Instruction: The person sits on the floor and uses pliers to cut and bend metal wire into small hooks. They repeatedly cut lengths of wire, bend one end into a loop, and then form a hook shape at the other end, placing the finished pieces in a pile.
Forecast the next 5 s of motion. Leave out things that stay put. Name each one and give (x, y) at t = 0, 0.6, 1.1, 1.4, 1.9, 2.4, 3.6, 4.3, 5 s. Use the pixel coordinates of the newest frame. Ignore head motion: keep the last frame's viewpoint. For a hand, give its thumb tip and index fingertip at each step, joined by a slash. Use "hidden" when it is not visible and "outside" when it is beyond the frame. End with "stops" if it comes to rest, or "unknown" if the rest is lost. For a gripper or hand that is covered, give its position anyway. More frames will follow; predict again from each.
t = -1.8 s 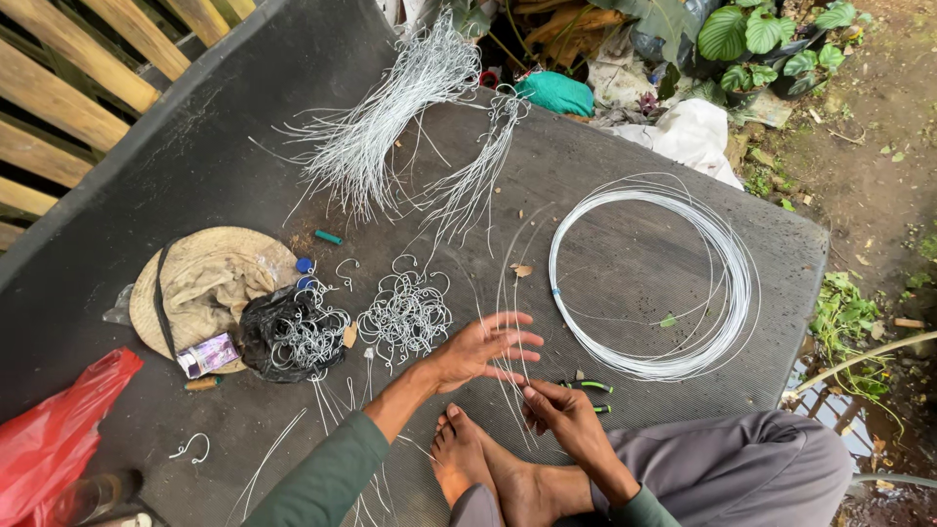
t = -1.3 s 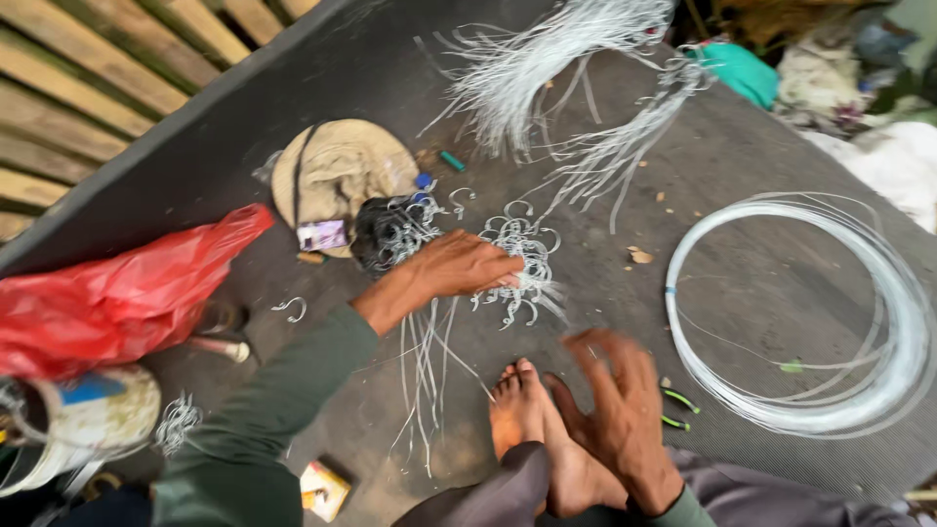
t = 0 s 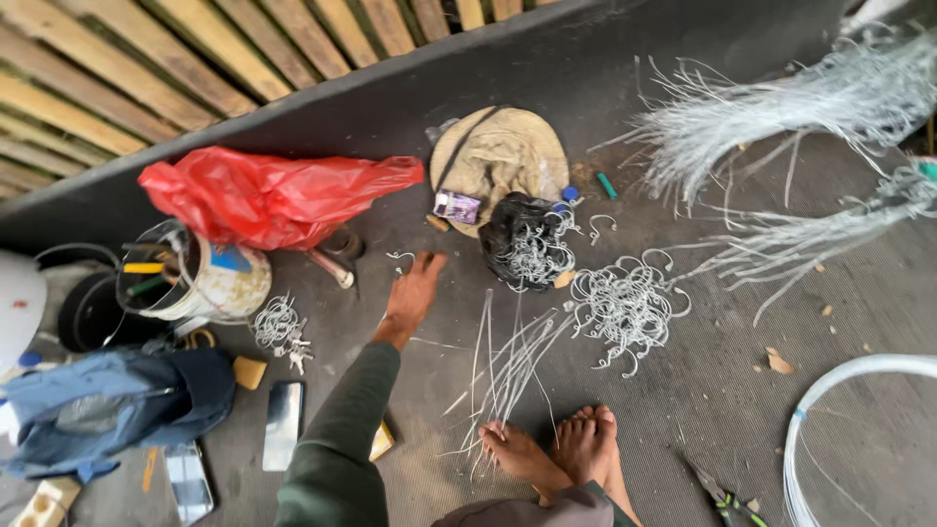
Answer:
bunch of cut wire lengths: hidden hidden hidden hidden (687, 378) (701, 403) (818, 431) (826, 433) (772, 428)
coil of silver wire: (871, 446) (871, 446) (871, 446) (871, 446) (871, 446) (871, 446) outside outside outside
left hand: (431, 278)/(443, 258) (554, 214)/(559, 180) (707, 243)/(704, 233) (786, 272)/(806, 242) (791, 319)/(802, 322) (777, 375)/(783, 374) (848, 452)/(865, 438) (857, 439)/(855, 451) (848, 425)/(858, 431)
right hand: (476, 425)/(476, 430) (504, 438)/(505, 436) (528, 406)/(525, 407) (526, 414)/(522, 416) (823, 494)/(823, 487) (906, 517)/(914, 502) (928, 416)/(927, 411) (902, 446)/(899, 442) outside

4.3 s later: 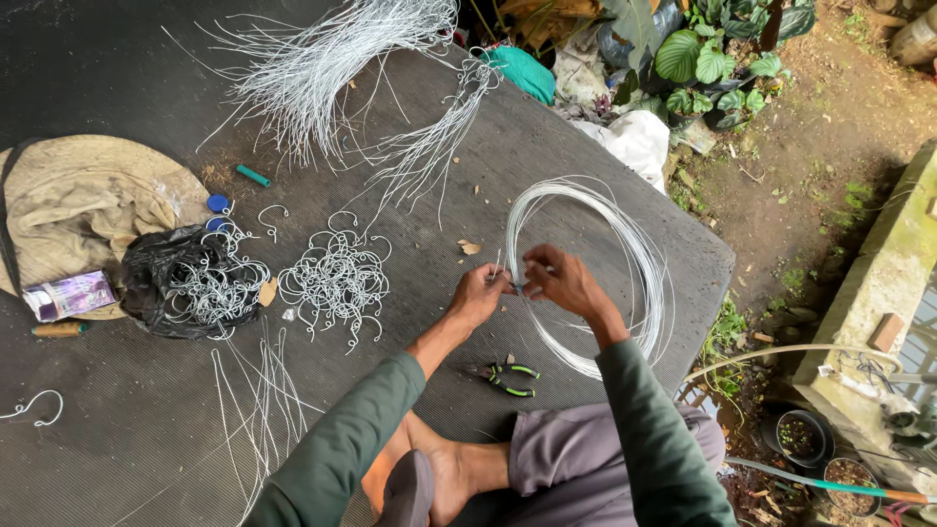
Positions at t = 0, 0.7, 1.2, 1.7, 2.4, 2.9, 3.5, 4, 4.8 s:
bunch of cut wire lengths: (492, 281) (466, 302) (466, 309) (459, 268) (397, 321) (519, 278) (663, 256) (692, 279) (697, 284)
coil of silver wire: (586, 278) (574, 279) (577, 279) (569, 286) (566, 277) stops
small metal hook: hidden hidden hidden hidden hidden hidden (396, 322) (416, 303) (429, 307)
left hand: (507, 273)/(511, 279) (499, 265)/(506, 263) (496, 260)/(499, 272) (465, 237)/(476, 240) (358, 268)/(384, 239) (366, 339)/(380, 318) (371, 296)/(367, 287) (396, 295)/(389, 284) (406, 300)/(402, 290)
right hand: (526, 264)/(525, 259) (622, 332)/(617, 320) (823, 373)/(827, 370) (778, 343)/(770, 338) (414, 390)/(402, 369) (496, 338)/(488, 335) (547, 321)/(542, 311) (585, 322)/(579, 310) (577, 330)/(575, 317)

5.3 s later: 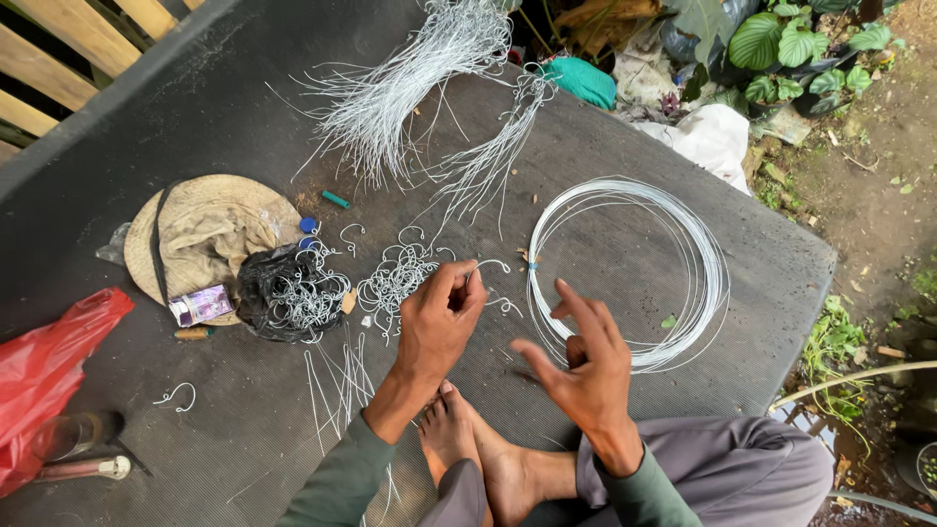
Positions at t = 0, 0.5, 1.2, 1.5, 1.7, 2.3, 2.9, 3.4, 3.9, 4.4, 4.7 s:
bunch of cut wire lengths: (564, 271) (571, 220) (569, 210) (566, 209) (580, 226) (587, 246) (593, 237) (575, 329) (537, 421) (565, 371) (556, 376)
small metal hook: (498, 281) (527, 280) (563, 287) (567, 290) (562, 290) (554, 294) (530, 275) (438, 233) (471, 250) (530, 277) (500, 261)
left hand: (477, 279)/(471, 265) (506, 276)/(505, 259) (530, 286)/(547, 255) (521, 291)/(554, 259) (518, 290)/(552, 263) (518, 281)/(541, 264) (543, 311)/(561, 307) (454, 270)/(477, 268) (481, 304)/(503, 319) (532, 315)/(546, 321) (495, 296)/(511, 299)
right hand: (522, 348)/(563, 290) (550, 336)/(555, 282) (527, 342)/(525, 322) (531, 337)/(529, 317) (536, 338)/(525, 328) (537, 346)/(531, 330) (542, 319)/(539, 303) (601, 359)/(591, 336) (540, 418)/(537, 439) (565, 290)/(543, 281) (563, 320)/(548, 288)

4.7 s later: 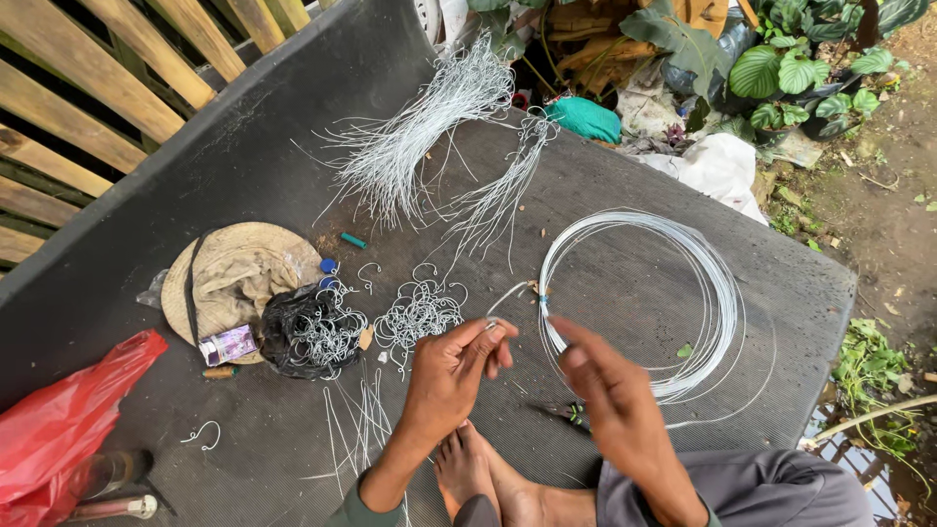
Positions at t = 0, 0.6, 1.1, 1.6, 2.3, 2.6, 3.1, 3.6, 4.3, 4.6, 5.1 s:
bunch of cut wire lengths: (564, 410) (543, 379) (533, 376) (531, 377) (538, 418) (526, 422) (506, 407) (509, 407) (508, 403) (540, 403) (548, 405)
small metal hook: (505, 299) (559, 341) (549, 347) (515, 306) (538, 318) (567, 338) (562, 329) (554, 323) (573, 374) (615, 380) (608, 397)
left hand: (501, 332)/(518, 335) (526, 364)/(537, 342) (527, 376)/(546, 355) (506, 345)/(526, 340) (525, 350)/(539, 360) (543, 365)/(551, 371) (512, 355)/(520, 337) (513, 354)/(518, 334) (538, 368)/(546, 357) (557, 373)/(563, 357) (566, 388)/(577, 376)
right hand: (570, 354)/(555, 324) (542, 386)/(540, 385) (551, 383)/(570, 368) (539, 385)/(540, 372) (574, 356)/(607, 322) (555, 338)/(549, 341) (590, 313)/(549, 309) (616, 309)/(593, 297) (610, 430)/(582, 401) (579, 375)/(570, 363) (629, 379)/(615, 361)

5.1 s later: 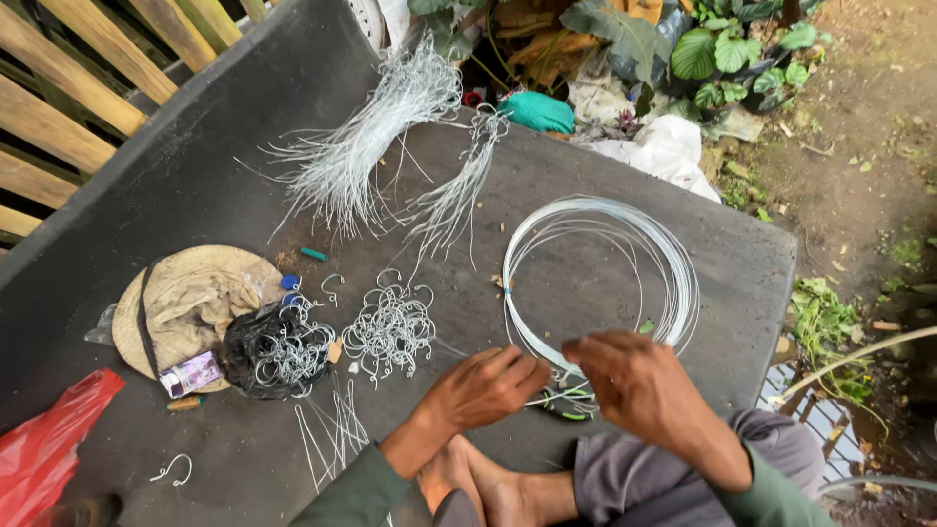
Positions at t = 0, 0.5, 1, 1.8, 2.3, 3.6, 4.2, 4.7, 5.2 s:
bunch of cut wire lengths: (512, 398) (506, 398) (524, 412) (515, 416) (500, 397) (460, 380) (506, 389) (497, 361) (495, 372)
small metal hook: (568, 384) (565, 352) (581, 411) (571, 405) (558, 353) (561, 360) (535, 374) (546, 340) (532, 351)
left hand: (529, 379)/(538, 367) (515, 351)/(522, 331) (533, 391)/(540, 380) (518, 388)/(525, 375) (510, 358)/(514, 343) (532, 376)/(518, 385) (514, 366)/(504, 392) (514, 372)/(515, 370) (507, 358)/(502, 369)
right hand: (586, 364)/(572, 348) (548, 391)/(543, 383) (586, 389)/(565, 378) (545, 377)/(541, 381) (541, 358)/(550, 376) (555, 340)/(538, 363) (545, 387)/(546, 376) (537, 357)/(547, 334) (541, 364)/(540, 353)

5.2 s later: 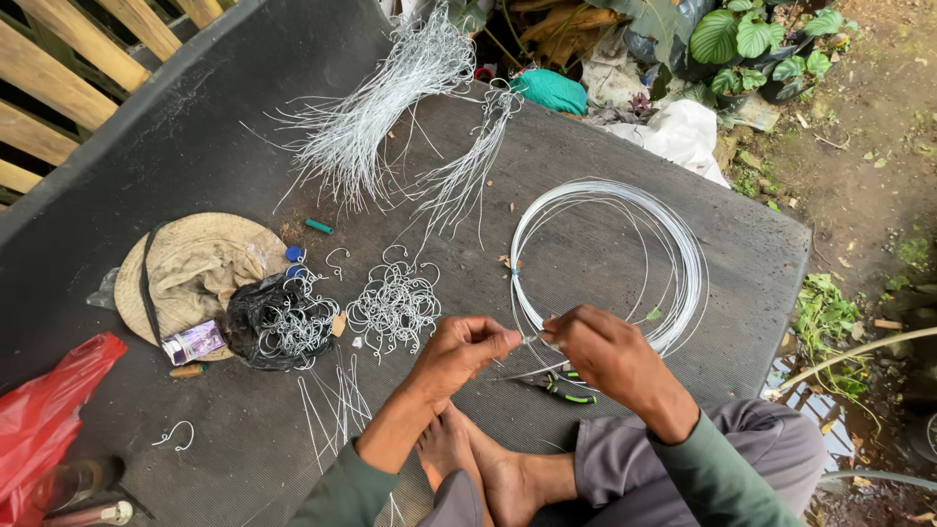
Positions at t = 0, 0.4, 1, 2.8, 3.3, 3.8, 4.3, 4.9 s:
bunch of cut wire lengths: (505, 351) (527, 380) (504, 300) (548, 268) (532, 225) (612, 294) (582, 327) (585, 332)
small metal hook: (545, 331) (559, 362) (499, 308) (458, 366) (449, 358) (472, 354) hidden hidden
green and black pliers: (559, 385) (559, 385) (559, 385) (559, 385) (569, 381) (562, 412) (551, 420) (563, 412)
left hand: (517, 338)/(512, 349) (527, 375)/(515, 387) (491, 325)/(508, 332) (470, 354)/(484, 351) (448, 342)/(460, 346) (494, 355)/(490, 344) (486, 371)/(499, 341) (511, 375)/(500, 351)
right hand: (553, 345)/(553, 333) (566, 359)/(589, 379) (524, 350)/(541, 307) (579, 417)/(568, 391) (578, 415)/(565, 370) (567, 422)/(569, 400) (561, 442)/(538, 432) (562, 423)/(562, 432)

